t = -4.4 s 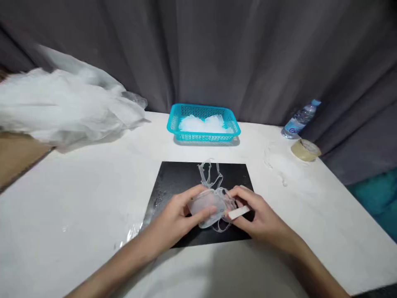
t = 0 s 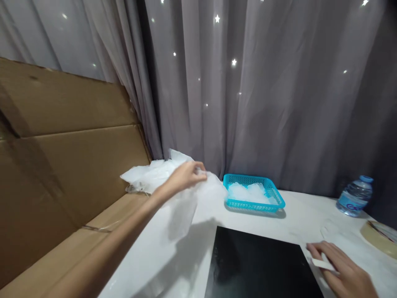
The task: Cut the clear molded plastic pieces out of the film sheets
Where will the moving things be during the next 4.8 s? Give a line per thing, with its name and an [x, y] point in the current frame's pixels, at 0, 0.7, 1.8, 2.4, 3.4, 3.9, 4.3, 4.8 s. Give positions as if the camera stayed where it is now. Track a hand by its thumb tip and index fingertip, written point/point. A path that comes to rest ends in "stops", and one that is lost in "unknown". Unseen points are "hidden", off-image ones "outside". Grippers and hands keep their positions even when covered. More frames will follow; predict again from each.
white-handled craft knife: [324, 265] hidden [273, 236] [283, 221] [287, 215] outside [292, 290] [297, 233]
clear molded film sheet: hidden [239, 259] [234, 254] [256, 273] [254, 266] [260, 278] [275, 286] [276, 287]
clear molded plastic piece: hidden hidden hidden hidden hidden [276, 246] [284, 244] [285, 248]
left hand: [206, 176]/[204, 176] [241, 213]/[240, 222] [212, 236]/[217, 229] [252, 257]/[242, 263] [258, 222]/[250, 220] [248, 271]/[234, 256] [256, 238]/[245, 230] [254, 247]/[248, 248]
right hand: [312, 257]/[307, 252] [268, 250]/[266, 248] [265, 249]/[275, 247] [279, 226]/[279, 228] [284, 217]/[284, 217] outside outside [299, 213]/[278, 233]

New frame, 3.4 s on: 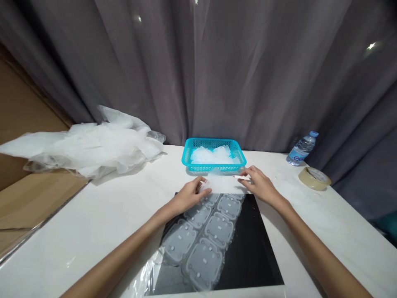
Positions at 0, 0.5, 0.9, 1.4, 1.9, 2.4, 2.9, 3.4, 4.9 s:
white-handled craft knife: [243, 177] [227, 293] [237, 243] [248, 194] [244, 219] [239, 213] [236, 219] [234, 223] [233, 231]
clear molded film sheet: [205, 232] [209, 243] [222, 244] [224, 244] [225, 252] stops
clear molded plastic piece: hidden [207, 202] [214, 202] [215, 202] [209, 213] [212, 208] stops
clear molded plastic piece: hidden [229, 209] [236, 205] [237, 207] [228, 209] stops
left hand: [214, 189]/[207, 187] [196, 241]/[186, 227] [210, 205]/[201, 198] [208, 213]/[203, 215] [214, 243]/[202, 233] [206, 215]/[202, 201] [210, 230]/[210, 207] [208, 227]/[207, 218] [207, 230]/[208, 216]
right hand: [240, 180]/[240, 180] [212, 295]/[224, 273] outside [252, 176]/[231, 197] [224, 209]/[223, 214] [218, 216]/[216, 217] [215, 220]/[213, 221] [215, 222]/[212, 225] [215, 228]/[210, 230]

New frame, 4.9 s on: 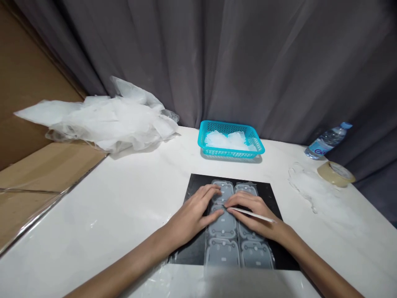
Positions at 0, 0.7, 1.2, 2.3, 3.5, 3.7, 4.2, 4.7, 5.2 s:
white-handled craft knife: [250, 214] [248, 211] [246, 211] [249, 217] [266, 167] [296, 161] [275, 175] [276, 169] [276, 168]
clear molded plastic piece: [223, 192] [223, 192] [223, 192] [223, 192] [239, 166] [259, 155] [233, 172] [239, 169] [239, 169]
left hand: [222, 210]/[224, 197] [223, 212]/[221, 193] [221, 212]/[221, 194] [221, 210]/[220, 204] [211, 221]/[219, 224] [214, 218]/[223, 216] [230, 187]/[226, 178] [233, 185]/[229, 197] [239, 182]/[231, 177]
right hand: [231, 209]/[226, 210] [232, 211]/[224, 210] [229, 211]/[223, 211] [229, 212]/[223, 213] [249, 165]/[246, 169] [271, 151]/[270, 153] [252, 171]/[249, 173] [254, 163]/[253, 167] [255, 164]/[253, 167]

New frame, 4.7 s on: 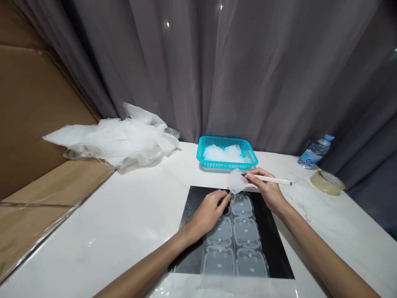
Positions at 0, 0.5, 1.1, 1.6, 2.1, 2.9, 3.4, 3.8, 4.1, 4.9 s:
white-handled craft knife: [267, 179] [266, 178] [257, 196] [252, 208] [246, 213] [237, 225] [256, 214] [258, 221] [256, 227] [271, 218]
clear molded plastic piece: [237, 180] [237, 180] [220, 181] [217, 185] [219, 199] [221, 200] [222, 198] [233, 190] [230, 196] [226, 188]
left hand: [230, 195]/[227, 207] [235, 192]/[229, 187] [233, 182]/[220, 179] [228, 185]/[219, 176] [231, 195]/[227, 197] [232, 189]/[226, 193] [232, 185]/[228, 191] [230, 192]/[231, 187] [236, 183]/[242, 187] [235, 192]/[233, 170]
right hand: [247, 174]/[248, 178] [247, 175]/[247, 178] [246, 181]/[241, 187] [233, 194]/[232, 198] [233, 196]/[233, 201] [237, 198]/[235, 207] [239, 194]/[241, 201] [244, 193]/[241, 190] [248, 196]/[240, 192] [243, 194]/[242, 186]

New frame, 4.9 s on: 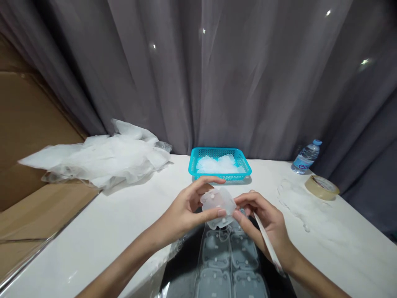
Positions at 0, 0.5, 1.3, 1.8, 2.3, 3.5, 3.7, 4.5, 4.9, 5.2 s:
white-handled craft knife: [267, 240] [261, 221] [260, 214] [260, 210] [252, 216] [261, 238] [250, 224] [273, 215] [271, 221] [271, 223]
clear molded plastic piece: [218, 207] [222, 206] [223, 207] [225, 210] [224, 184] [234, 206] [222, 193] hidden hidden hidden
left hand: [227, 212]/[225, 187] [224, 200]/[221, 197] [223, 195]/[221, 203] [223, 206]/[218, 199] [224, 180]/[218, 178] [246, 208]/[243, 210] [228, 184]/[223, 187] [235, 241]/[236, 237] [221, 207]/[224, 212] [238, 225]/[239, 217]
right hand: [236, 212]/[235, 204] [237, 203]/[236, 200] [237, 200]/[236, 198] [241, 195]/[237, 196] [242, 204]/[243, 204] [249, 211]/[243, 207] [244, 205]/[241, 203] [259, 203]/[253, 217] [250, 227]/[249, 227] [250, 228]/[250, 228]

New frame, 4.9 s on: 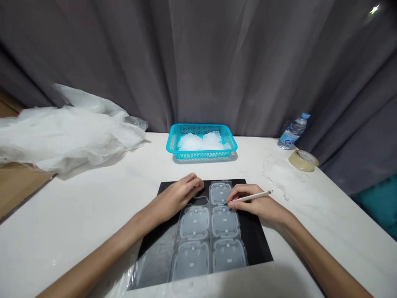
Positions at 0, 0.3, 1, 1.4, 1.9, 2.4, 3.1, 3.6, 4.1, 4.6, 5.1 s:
white-handled craft knife: [249, 197] [250, 199] [249, 209] [253, 211] [249, 224] [254, 231] [267, 179] [266, 186] [270, 207] [272, 207] [274, 211]
clear molded plastic piece: [220, 194] [220, 194] [220, 194] [220, 194] [220, 194] [217, 194] [228, 176] [220, 198] [215, 190] [218, 195] [220, 199]
left hand: [199, 188]/[203, 192] [217, 204]/[218, 196] [222, 220]/[223, 213] [221, 219]/[221, 212] [222, 219]/[220, 218] [223, 219]/[222, 214] [218, 195]/[216, 186] [221, 190]/[218, 198] [215, 182]/[212, 188] [219, 193]/[215, 197] [218, 199]/[215, 201]
right hand: [228, 204]/[228, 204] [229, 205]/[229, 205] [229, 210]/[229, 213] [235, 209]/[235, 214] [230, 214]/[220, 210] [230, 201]/[223, 199] [246, 172]/[236, 175] [244, 180]/[235, 179] [233, 193]/[234, 202] [236, 194]/[235, 204] [236, 198]/[235, 205]

